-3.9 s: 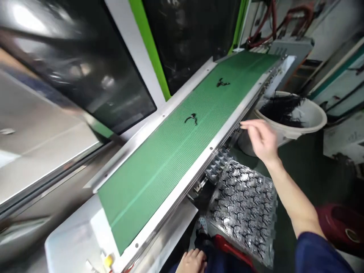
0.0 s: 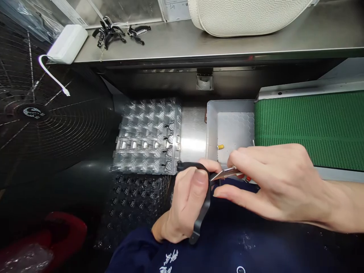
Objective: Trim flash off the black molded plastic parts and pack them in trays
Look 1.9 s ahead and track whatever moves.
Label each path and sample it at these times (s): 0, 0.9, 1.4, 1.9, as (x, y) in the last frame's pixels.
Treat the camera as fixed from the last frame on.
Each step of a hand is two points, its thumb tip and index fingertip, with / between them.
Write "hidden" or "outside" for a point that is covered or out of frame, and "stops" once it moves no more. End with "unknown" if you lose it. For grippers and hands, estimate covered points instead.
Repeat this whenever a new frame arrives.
curved black molded plastic part: (204, 193) (201, 186) (200, 177) (220, 168)
small metal trimming knife: (229, 173) (224, 173) (235, 156) (236, 153)
left hand: (193, 171)/(218, 179) (192, 163)/(212, 177) (203, 185)/(218, 144) (234, 176)/(235, 182)
right hand: (213, 192)/(239, 184) (205, 182)/(242, 177) (201, 179)/(206, 166) (209, 170)/(210, 155)

